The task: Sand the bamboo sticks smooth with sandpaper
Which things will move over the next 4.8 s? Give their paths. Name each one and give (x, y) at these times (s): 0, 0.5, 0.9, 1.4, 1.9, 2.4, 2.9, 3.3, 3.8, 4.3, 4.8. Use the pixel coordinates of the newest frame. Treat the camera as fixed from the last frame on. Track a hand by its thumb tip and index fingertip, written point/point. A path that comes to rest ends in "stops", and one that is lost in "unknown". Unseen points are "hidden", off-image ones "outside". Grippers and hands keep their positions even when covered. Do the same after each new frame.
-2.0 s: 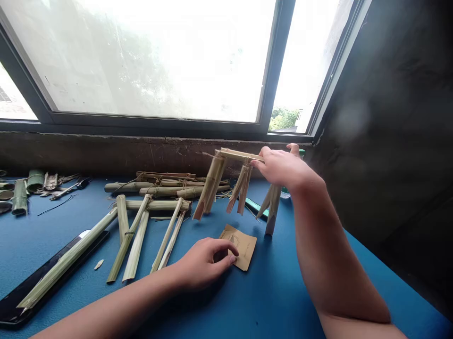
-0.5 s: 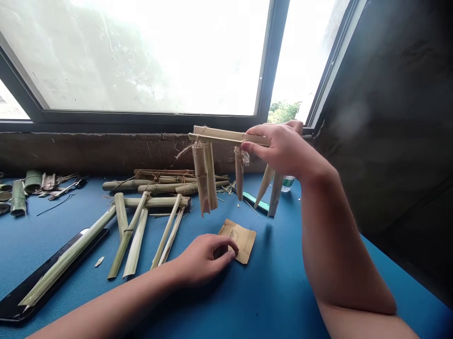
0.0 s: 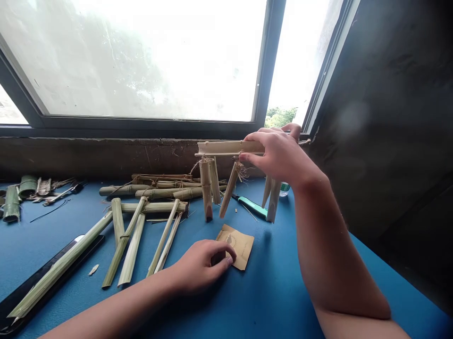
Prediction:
bamboo wind chime with hanging tubes: (235, 171) (228, 169) (227, 167) (236, 165) (235, 161) (232, 165) (237, 165) (240, 165) (235, 160) (246, 161) (246, 158)
left hand: (235, 259)/(238, 263) (233, 262)/(238, 264) (232, 268)/(241, 266) stops
right hand: (240, 152)/(243, 145) (237, 146)/(238, 138) (236, 145)/(236, 142) (239, 146)/(242, 142) (240, 142)/(242, 133) (239, 142)/(242, 133) (240, 140)/(242, 141) (242, 144)/(245, 148) (240, 142)/(242, 130) (247, 136)/(249, 136) (249, 135)/(253, 133)

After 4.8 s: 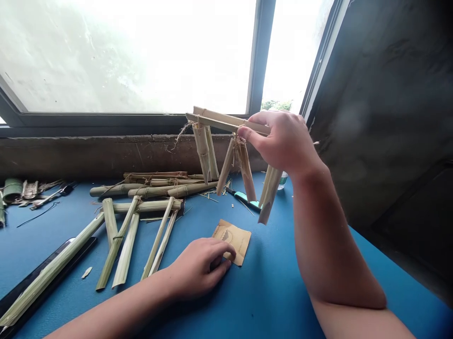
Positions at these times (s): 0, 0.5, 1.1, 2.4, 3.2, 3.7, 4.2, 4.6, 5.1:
bamboo wind chime with hanging tubes: (239, 153) (243, 153) (237, 154) (233, 161) (230, 163) (228, 161) stops
right hand: (241, 128)/(246, 126) (241, 132)/(247, 131) (240, 126)/(250, 146) (232, 137)/(240, 132) (229, 138)/(238, 141) (231, 137)/(239, 135) (233, 136)/(238, 133) (232, 138)/(238, 139) (229, 135)/(235, 141)

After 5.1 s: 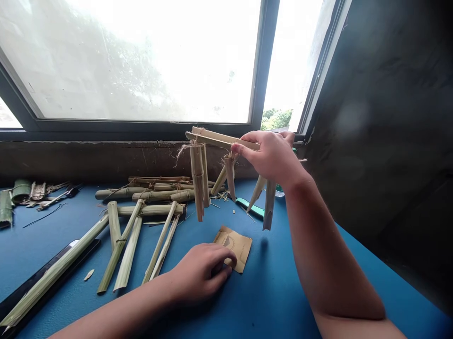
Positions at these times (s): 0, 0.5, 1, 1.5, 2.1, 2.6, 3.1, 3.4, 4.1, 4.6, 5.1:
bamboo wind chime with hanging tubes: (230, 167) (225, 170) (218, 177) (217, 172) (218, 172) (197, 186) (198, 193) (207, 191) (208, 197) stops
left hand: (230, 268)/(238, 267) (229, 270)/(238, 268) (229, 270)/(239, 267) (229, 270)/(238, 269) (229, 270)/(238, 269) (228, 271)/(237, 268) (229, 271)/(237, 269) (229, 271)/(237, 268) (229, 273)/(238, 271) (228, 271)/(234, 268) (225, 259)/(230, 254)
right hand: (232, 143)/(238, 149) (227, 151)/(231, 150) (216, 159)/(221, 158) (218, 152)/(224, 149) (214, 152)/(221, 158) (201, 173)/(205, 170) (213, 178)/(214, 185) (214, 166)/(216, 171) (231, 166)/(238, 161) (203, 218)/(208, 207) (235, 269)/(231, 249)

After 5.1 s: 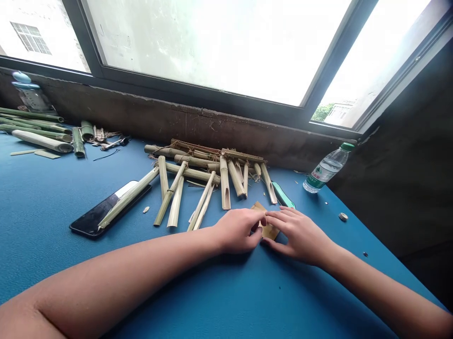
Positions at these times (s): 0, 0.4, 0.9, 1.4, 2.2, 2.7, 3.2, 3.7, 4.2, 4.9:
brown sandpaper sheet: (265, 222) (265, 204) (261, 202) (256, 213) (259, 191) (230, 174) (225, 180) (227, 192) (227, 180) (233, 173)
left hand: (261, 230)/(266, 228) (265, 221)/(269, 217) (237, 192)/(226, 183) (234, 191)/(224, 196) (241, 190)/(235, 195) (245, 194)/(236, 190) (242, 195)/(237, 192) (239, 211)/(235, 205) (240, 207)/(236, 195) (242, 193)/(236, 196)
right hand: (268, 241)/(264, 224) (269, 221)/(270, 220) (275, 213)/(275, 217) (264, 223)/(257, 215) (267, 199)/(256, 189) (241, 183)/(226, 172) (236, 186)/(221, 180) (240, 201)/(221, 192) (240, 188)/(221, 178) (243, 186)/(226, 173)

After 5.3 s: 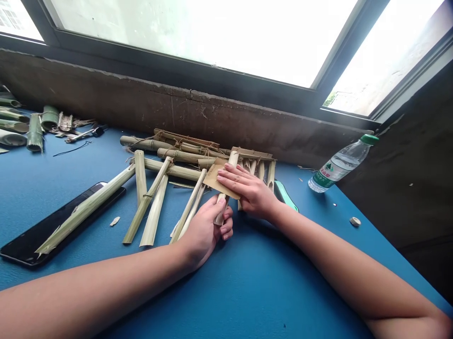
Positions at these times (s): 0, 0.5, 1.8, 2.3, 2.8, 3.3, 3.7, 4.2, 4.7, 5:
bamboo wind chime with hanging tubes: (246, 169) (245, 172) (247, 171) (246, 173) (245, 171) (246, 171) (244, 173) (243, 175) (244, 178) (249, 170)
brown sandpaper sheet: (221, 180) (219, 184) (224, 175) (220, 184) (229, 172) (224, 176) (220, 181) (216, 187) (247, 158) (229, 171)
left hand: (229, 197)/(226, 208) (222, 190)/(223, 209) (221, 191)/(233, 207) (219, 194)/(224, 215) (229, 205)/(226, 218) (235, 219)/(228, 215) (230, 217)/(227, 216) (232, 218)/(228, 220) (231, 201)/(234, 202) (224, 193)/(232, 212)
right hand: (240, 189)/(218, 175) (238, 193)/(215, 178) (239, 189)/(220, 172) (237, 193)/(216, 176) (241, 182)/(227, 165) (238, 193)/(216, 180) (237, 191)/(217, 177) (237, 195)/(218, 181) (253, 169)/(245, 155) (241, 184)/(225, 168)

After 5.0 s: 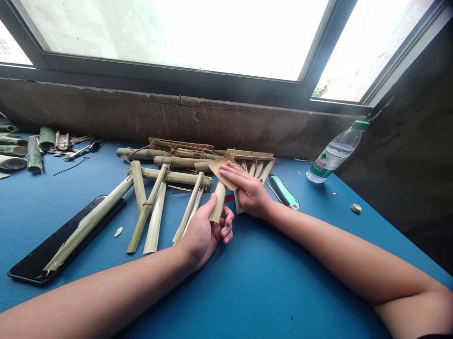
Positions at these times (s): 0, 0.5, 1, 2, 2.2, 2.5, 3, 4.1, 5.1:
bamboo wind chime with hanging tubes: (243, 169) (243, 174) (238, 175) (240, 174) (240, 172) (240, 172) (239, 173) (243, 171) (236, 179)
brown sandpaper sheet: (224, 172) (216, 179) (214, 183) (221, 179) (227, 171) (215, 177) (208, 186) (217, 170) (237, 157)
left hand: (220, 194)/(229, 212) (211, 193)/(219, 220) (214, 193)/(220, 217) (212, 192)/(225, 212) (216, 193)/(230, 210) (214, 195)/(223, 213) (213, 196)/(221, 217) (210, 196)/(219, 217) (215, 193)/(225, 204)
right hand: (238, 184)/(220, 170) (232, 196)/(209, 183) (230, 201)/(208, 185) (229, 197)/(215, 180) (231, 189)/(218, 174) (226, 197)/(209, 180) (225, 200)/(207, 181) (226, 198)/(209, 180) (245, 172)/(236, 154)

